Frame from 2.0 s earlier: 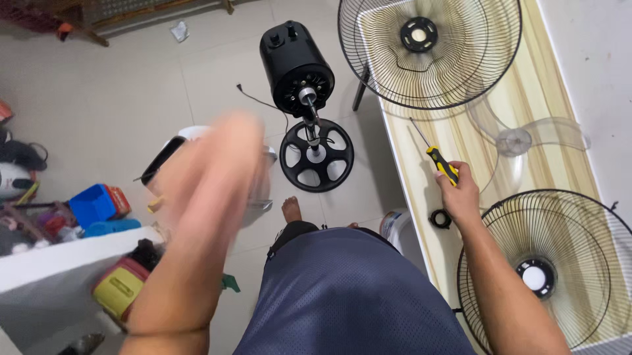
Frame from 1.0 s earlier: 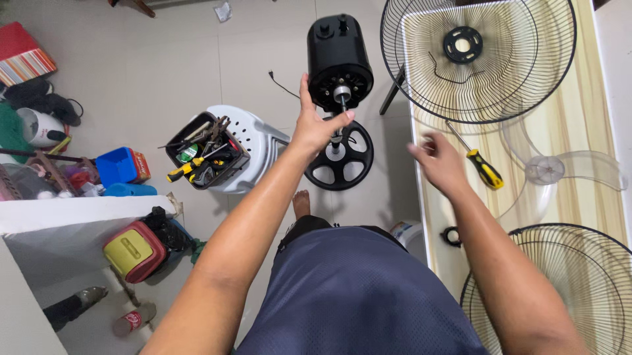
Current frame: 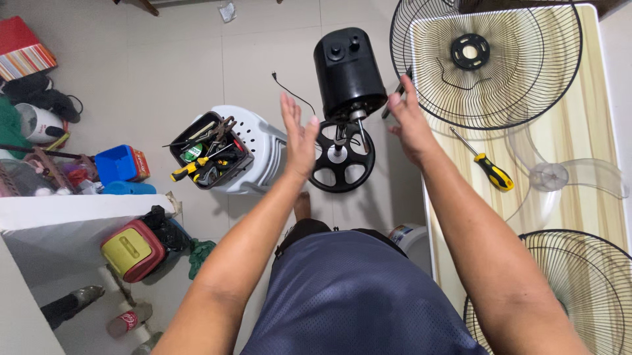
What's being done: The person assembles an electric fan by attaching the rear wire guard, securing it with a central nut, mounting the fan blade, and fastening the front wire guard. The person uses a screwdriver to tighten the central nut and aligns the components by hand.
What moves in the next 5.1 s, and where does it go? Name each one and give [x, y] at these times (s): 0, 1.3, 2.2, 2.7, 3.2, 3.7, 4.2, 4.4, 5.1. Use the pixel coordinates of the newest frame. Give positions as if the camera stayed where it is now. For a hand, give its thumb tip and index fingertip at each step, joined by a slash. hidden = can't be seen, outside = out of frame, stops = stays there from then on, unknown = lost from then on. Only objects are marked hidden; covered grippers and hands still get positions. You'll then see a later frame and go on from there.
black rear wire guard: [470, 52] [468, 62] [565, 83] [492, 122] [386, 178] [368, 142] [368, 142] [370, 138] [368, 143]
left hand: [317, 120]/[283, 94] [295, 184]/[290, 162] [326, 110]/[322, 83] [429, 163]/[438, 99] [279, 171]/[295, 146] [262, 149]/[265, 129] [262, 150]/[268, 127] [262, 149]/[266, 129] [261, 153]/[265, 134]
right hand: [393, 98]/[405, 79] [468, 130]/[458, 133] outside unknown

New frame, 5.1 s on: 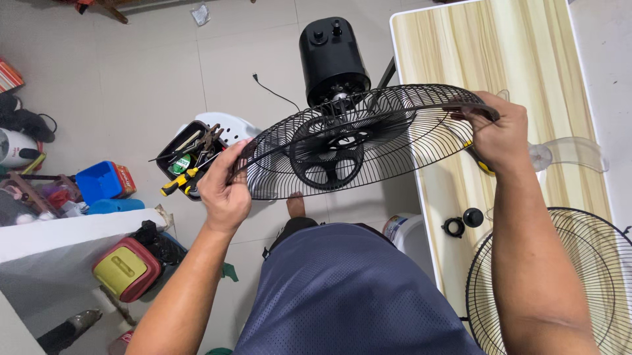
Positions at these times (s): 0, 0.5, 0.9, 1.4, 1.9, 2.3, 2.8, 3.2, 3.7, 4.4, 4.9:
black rear wire guard: [350, 140] [351, 141] [339, 101] [341, 96] [340, 96] [336, 95] [344, 94] [343, 94] [338, 91] [348, 96] [352, 94]
black ring lock nut: [453, 227] [453, 227] [453, 227] [453, 227] [453, 227] [453, 227] [453, 227] [453, 227] [453, 227] [456, 210] [352, 143]
left hand: [241, 163]/[242, 144] [241, 166]/[242, 143] [231, 118]/[231, 95] [231, 104]/[213, 85] [346, 111]/[338, 108] [345, 115]/[335, 96] [350, 118]/[340, 98] [345, 120]/[340, 98] [332, 116]/[330, 96] [345, 122]/[344, 101] [340, 119]/[343, 99]
right hand: [468, 106]/[459, 103] [472, 105]/[465, 101] [462, 64]/[450, 60] [458, 48]/[447, 45] [455, 46]/[445, 40] [447, 47]/[445, 42] [537, 97]/[569, 66] [620, 260]/[626, 256] [475, 242]/[482, 234] [452, 216]/[452, 213] [354, 146]/[361, 134]

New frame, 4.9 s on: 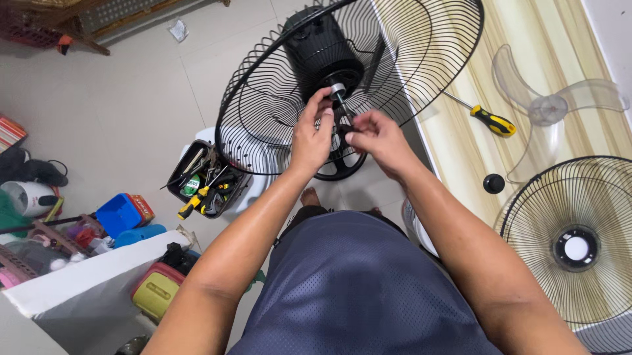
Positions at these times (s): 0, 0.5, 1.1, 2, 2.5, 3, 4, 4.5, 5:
black rear wire guard: [337, 83] [339, 81] [343, 78] [345, 78] [346, 74] [344, 73] [345, 75] stops
black ring lock nut: [347, 133] [343, 122] [351, 125] [348, 90] stops
left hand: [329, 111]/[328, 90] [330, 109]/[327, 88] [332, 108]/[330, 85] [335, 112]/[330, 86] [336, 112]/[332, 85] [337, 112]/[331, 83] [338, 115]/[330, 87] stops
right hand: [349, 137]/[354, 122] [340, 122]/[351, 113] [351, 133]/[356, 102] [354, 83]/[365, 90] [348, 87]/[363, 89] [348, 82]/[360, 86] [354, 84]/[358, 90] [347, 85]/[362, 89] [364, 81]/[355, 94]

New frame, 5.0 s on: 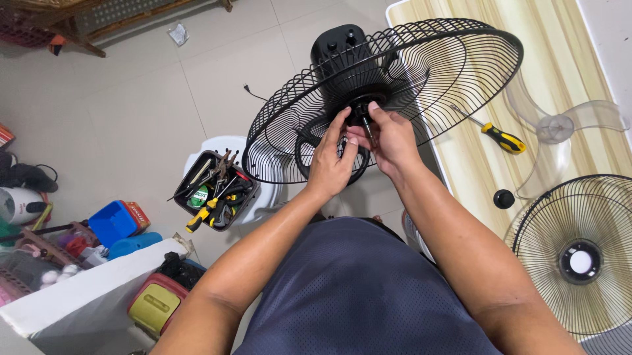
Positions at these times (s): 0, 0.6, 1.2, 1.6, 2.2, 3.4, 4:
right hand: [375, 103]/[365, 114] [378, 109]/[360, 115] [367, 105]/[374, 113] [371, 109]/[373, 107] [367, 113]/[368, 116] [357, 111]/[368, 115] [380, 104]/[356, 117]

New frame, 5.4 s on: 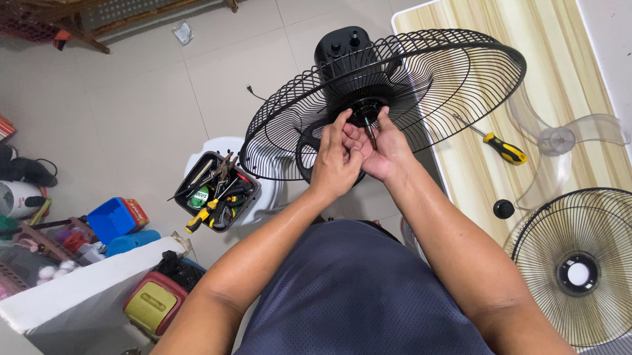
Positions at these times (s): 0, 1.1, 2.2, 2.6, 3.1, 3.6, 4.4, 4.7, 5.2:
left hand: [356, 149]/[348, 109] [356, 152]/[343, 117] [352, 147]/[345, 109] [312, 163]/[309, 134] [276, 71]/[289, 52] [276, 63]/[291, 43] [288, 70]/[301, 49] [298, 67]/[308, 49] [304, 70]/[314, 52]
right hand: [387, 109]/[354, 118] [381, 110]/[360, 126] [373, 108]/[360, 112] [366, 104]/[351, 113] [350, 107]/[354, 111] [344, 108]/[366, 110] [341, 114]/[376, 101] [355, 101]/[370, 116] [345, 127]/[382, 111]

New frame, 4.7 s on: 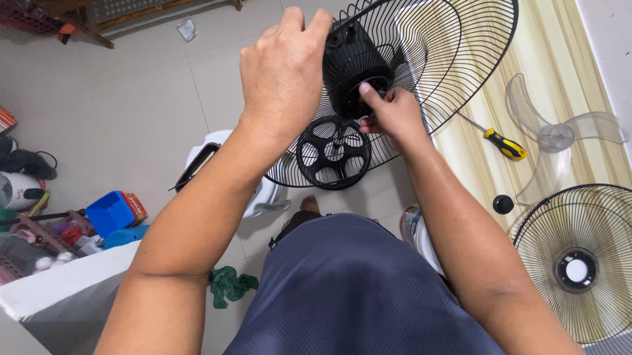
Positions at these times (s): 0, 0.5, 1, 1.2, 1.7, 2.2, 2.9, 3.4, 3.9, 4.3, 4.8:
left hand: [308, 44]/[318, 24] [313, 47]/[325, 27] [314, 49]/[326, 28] [315, 49]/[327, 29] [315, 49]/[326, 29] [316, 47]/[325, 26] [318, 51]/[328, 29] stops
right hand: [364, 87]/[378, 103] [352, 114]/[391, 99] [361, 109]/[389, 100] [365, 104]/[386, 104] [383, 88]/[372, 108] [364, 103]/[384, 97] [360, 110]/[390, 100] [359, 117]/[387, 98] [361, 121]/[370, 102] [378, 104]/[385, 107] [369, 100]/[378, 107]

